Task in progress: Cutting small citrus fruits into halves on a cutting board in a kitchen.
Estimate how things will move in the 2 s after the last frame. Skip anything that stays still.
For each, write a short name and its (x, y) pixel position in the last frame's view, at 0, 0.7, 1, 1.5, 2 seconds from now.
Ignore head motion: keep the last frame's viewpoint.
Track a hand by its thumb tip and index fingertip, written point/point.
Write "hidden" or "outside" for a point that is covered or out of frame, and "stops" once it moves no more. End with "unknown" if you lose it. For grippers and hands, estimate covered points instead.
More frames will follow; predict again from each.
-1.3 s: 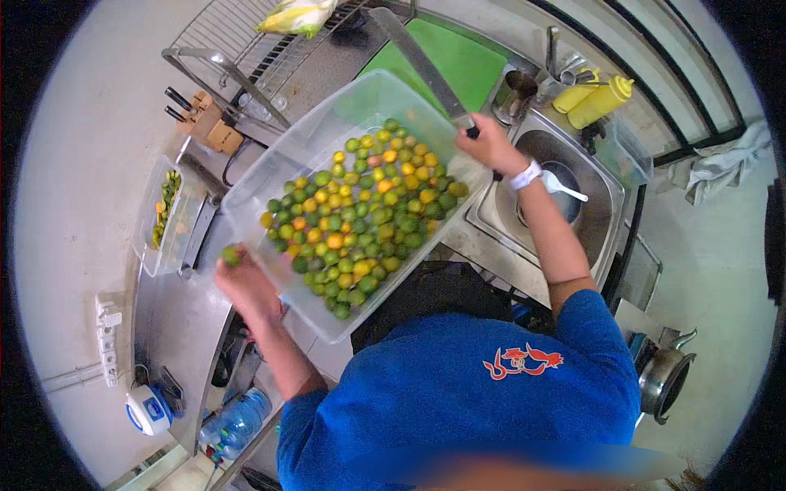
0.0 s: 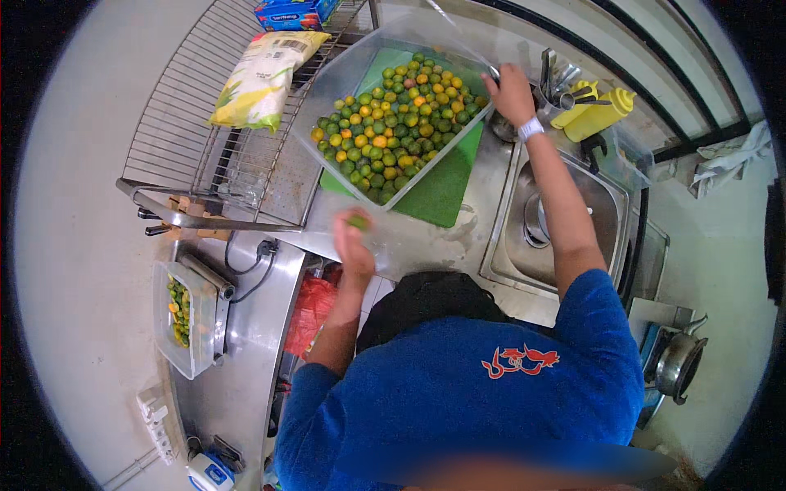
long knife with black handle: (464, 37) (496, 204) (484, 225) (465, 232) (466, 234)
small green citrus fruit: (357, 222) (370, 196) (425, 193) stops
left hand: (354, 225)/(358, 214) (382, 208)/(370, 193) (431, 203)/(424, 187) stops
right hand: (485, 77)/(499, 75) (500, 251)/(508, 260) (494, 271)/(499, 269) (481, 277)/(483, 253) (481, 279)/(483, 255)

